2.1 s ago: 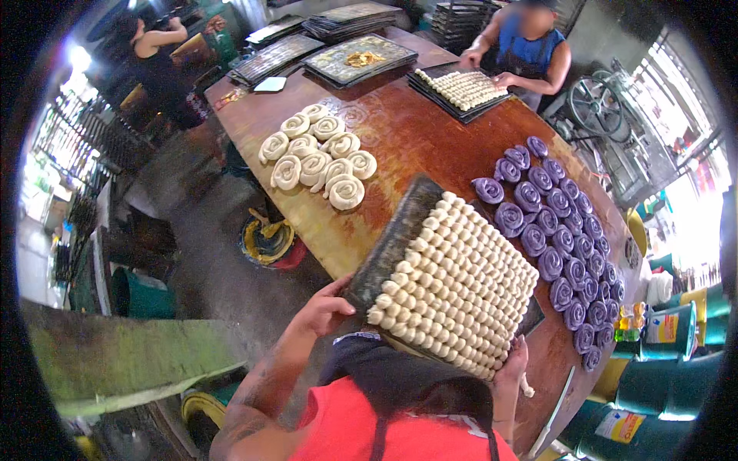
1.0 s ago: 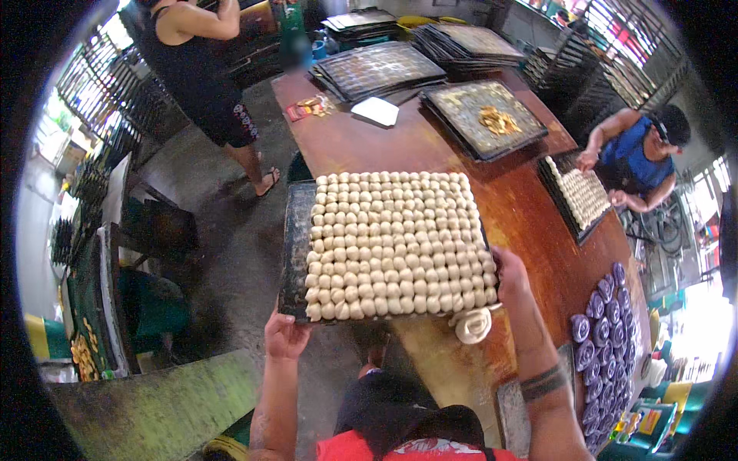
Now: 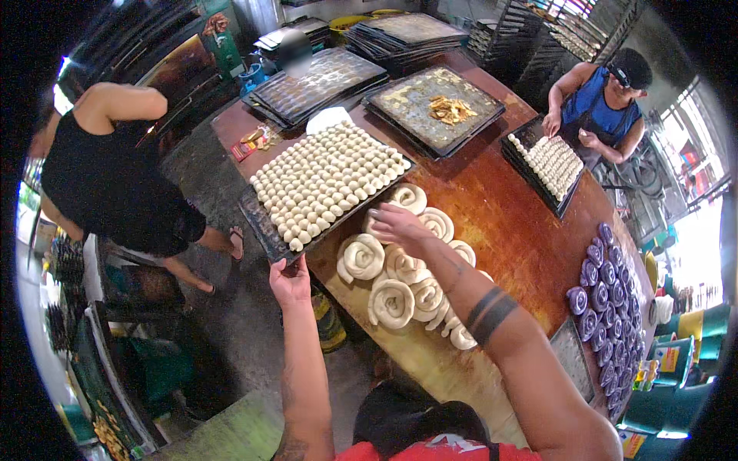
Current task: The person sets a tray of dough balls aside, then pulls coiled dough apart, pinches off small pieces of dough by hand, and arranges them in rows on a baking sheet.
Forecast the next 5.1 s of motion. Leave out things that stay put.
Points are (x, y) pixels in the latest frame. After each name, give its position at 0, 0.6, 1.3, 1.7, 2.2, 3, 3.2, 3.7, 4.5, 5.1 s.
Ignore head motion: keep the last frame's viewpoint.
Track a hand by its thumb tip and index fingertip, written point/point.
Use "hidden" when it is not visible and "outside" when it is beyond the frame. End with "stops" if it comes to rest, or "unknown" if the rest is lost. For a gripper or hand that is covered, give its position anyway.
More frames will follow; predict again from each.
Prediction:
tray of dough balls: (326, 184) (341, 177) stops
short strip of white dough: (568, 441) (568, 441) (568, 441) (557, 439) (562, 442) (560, 445) (552, 442) (560, 443) (559, 450) (557, 441)
small white dough piece: hidden hidden hidden hidden hidden (547, 421) (546, 436) (548, 441) (551, 448) (551, 448)
left hand: (280, 260)/(279, 250) (300, 282)/(295, 272) (477, 327)/(485, 316) (490, 357)/(490, 342) (559, 418)/(564, 408) (547, 425)/(547, 420) (547, 435)/(547, 432) (571, 453)/(575, 446) (537, 439)/(541, 435) (564, 450)/(565, 442)
right hand: (373, 211)/(372, 210) (403, 196)/(385, 194) (542, 405)/(551, 396) (559, 447)/(565, 439) (576, 436)/(572, 436) (562, 449)/(565, 444) (555, 447)/(560, 442) (561, 443)/(561, 445) (574, 444)/(572, 446) (557, 447)/(560, 442)

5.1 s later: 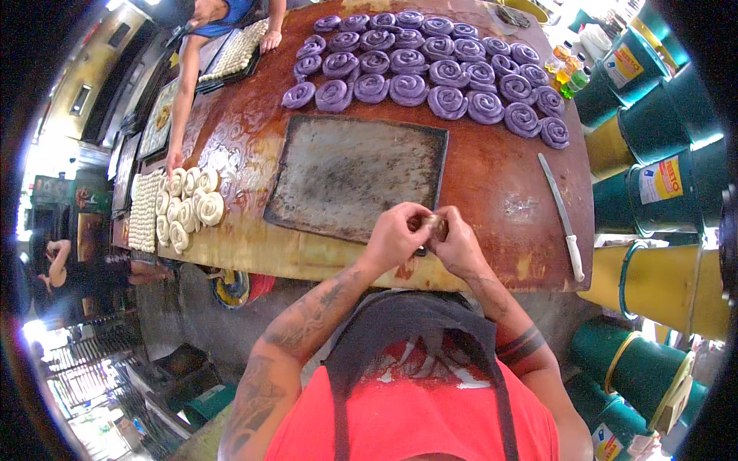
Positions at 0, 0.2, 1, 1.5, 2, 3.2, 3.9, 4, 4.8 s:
coiled rope of white dough: (210, 207) (210, 207) (210, 207) (213, 208) (211, 207) (433, 218) (518, 223) (518, 225) (547, 245)
left hand: (435, 227)/(432, 214) (422, 226)/(422, 219) (296, 201)/(282, 187) (224, 212)/(210, 214) (222, 209)/(216, 206) (426, 219)/(437, 207) (373, 212)/(373, 207) (374, 214)/(375, 208) (397, 214)/(394, 207)
right hand: (432, 230)/(434, 221) (429, 232)/(431, 222) (452, 233)/(454, 225) (466, 224)/(468, 222) (418, 186)/(420, 180) (509, 166)/(506, 171) (504, 185)/(505, 181) (497, 177)/(499, 175) (585, 200)/(579, 210)

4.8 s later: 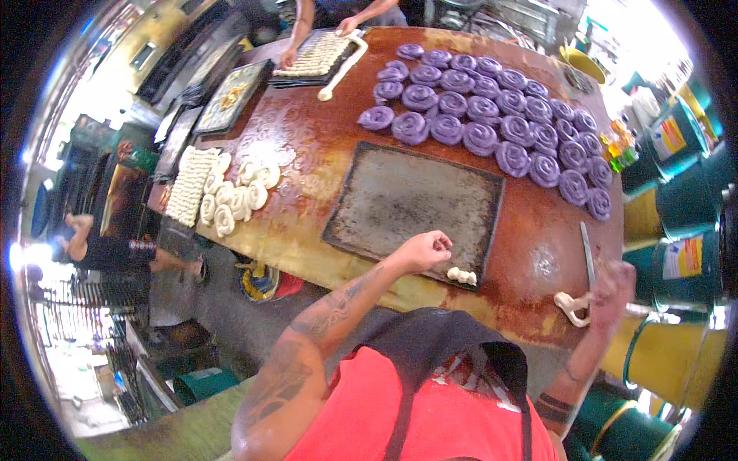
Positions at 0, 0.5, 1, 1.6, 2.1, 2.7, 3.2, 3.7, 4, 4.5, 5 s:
coiled rope of white dough: (573, 307) (569, 304) (562, 300) (564, 300) (566, 302) (564, 301) (566, 303) (559, 300) (567, 306) (567, 304) (561, 302)
left hand: (447, 255)/(445, 247) (513, 261)/(515, 252) (439, 251)/(444, 244) (487, 266)/(493, 254) (488, 263)/(485, 261) (436, 269)/(441, 253) (498, 262)/(495, 257) (415, 264)/(420, 253) (442, 261)/(444, 244) (505, 263)/(502, 258) (418, 242)/(421, 235)
right hand: (612, 272)/(605, 280) (505, 263)/(507, 255) (491, 272)/(500, 264) (503, 265)/(506, 269) (488, 272)/(494, 267) (517, 261)/(514, 264) (496, 266)/(502, 261) (495, 282)/(496, 277) (523, 266)/(522, 273) (509, 272)/(514, 262) (492, 285)/(497, 272)

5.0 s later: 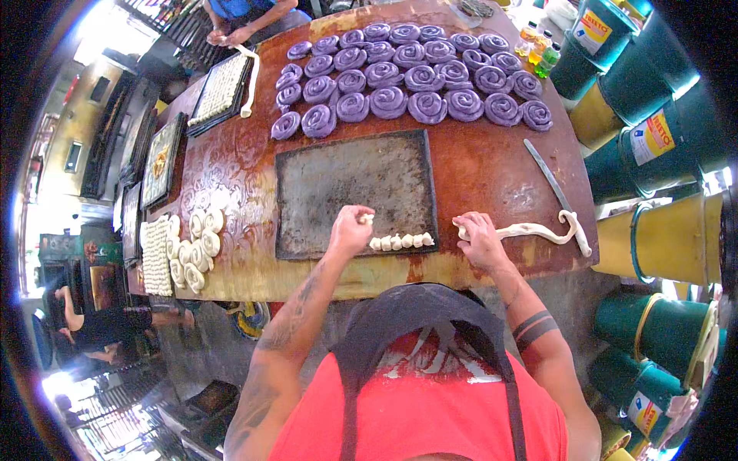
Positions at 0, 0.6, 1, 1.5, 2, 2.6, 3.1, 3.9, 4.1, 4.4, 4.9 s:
coiled rope of white dough: (530, 229) (535, 240) (530, 239) (531, 241) (534, 238) (529, 239) (531, 237) (515, 236) (515, 238) (524, 234) (508, 237)
left hand: (367, 224)/(368, 216) (419, 223)/(422, 212) (456, 217)/(452, 209) (358, 233)/(361, 226) (429, 222)/(429, 210) (419, 216)/(419, 211) (347, 249)/(345, 237) (404, 226)/(404, 221) (337, 239)/(334, 228) (342, 249)/(340, 236) (448, 220)/(445, 212)
right hand: (457, 237)/(458, 222) (461, 219)/(468, 220) (459, 219)/(458, 214) (463, 242)/(466, 228) (467, 218)/(473, 222) (455, 233)/(457, 226) (471, 220)/(476, 227) (453, 239)/(455, 233) (457, 239)/(460, 230) (469, 210)/(472, 213) (452, 224)/(449, 215)

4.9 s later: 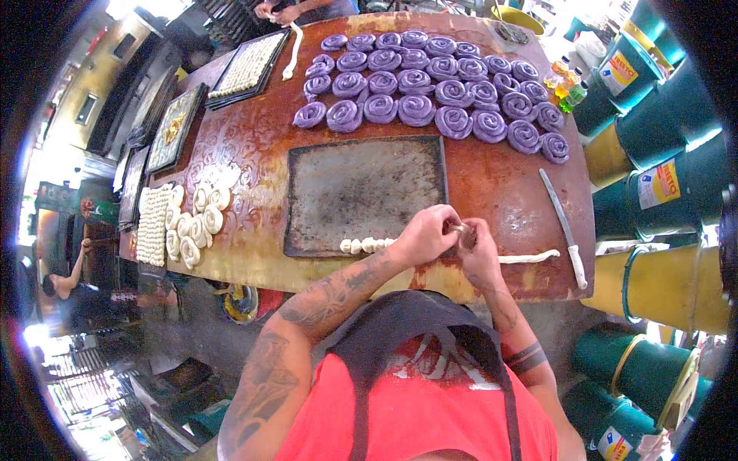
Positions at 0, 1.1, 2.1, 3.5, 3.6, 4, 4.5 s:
coiled rope of white dough: (513, 259) (511, 259) (521, 256) (504, 260) (499, 260) (494, 258) (490, 260)
left hand: (460, 234)/(458, 225) (456, 239)/(459, 225) (338, 243)/(337, 226) (359, 235)/(360, 216) (414, 237)/(419, 222) (450, 239)/(444, 231) (307, 246)/(305, 239)
right hand: (462, 238)/(460, 229) (454, 237)/(458, 237) (473, 235)/(477, 238) (453, 242)/(462, 247) (450, 242)/(457, 247) (448, 246)/(448, 238) (451, 275)/(451, 266)

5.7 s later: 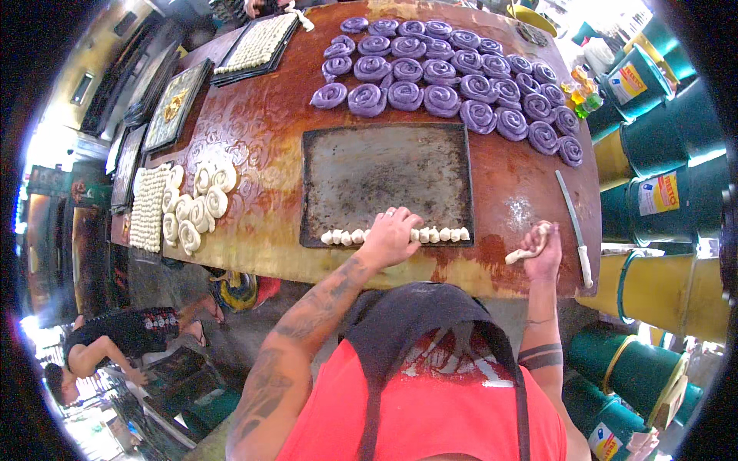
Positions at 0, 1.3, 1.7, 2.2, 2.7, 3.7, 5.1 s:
coiled rope of white dough: (530, 250) (505, 244) (501, 257) (508, 233) (486, 235) (493, 229) (497, 228)
left hand: (415, 239)/(415, 225) (479, 232)/(472, 228) (312, 233)/(310, 223) (432, 221)/(430, 204) (481, 234)/(479, 229) (494, 228)/(486, 216) (500, 225)/(490, 221)
right hand: (546, 225)/(536, 226) (481, 236)/(481, 229) (471, 266)/(467, 261) (495, 234)/(497, 231) (488, 239)/(490, 233) (495, 234)/(494, 226) (501, 230)/(501, 224)

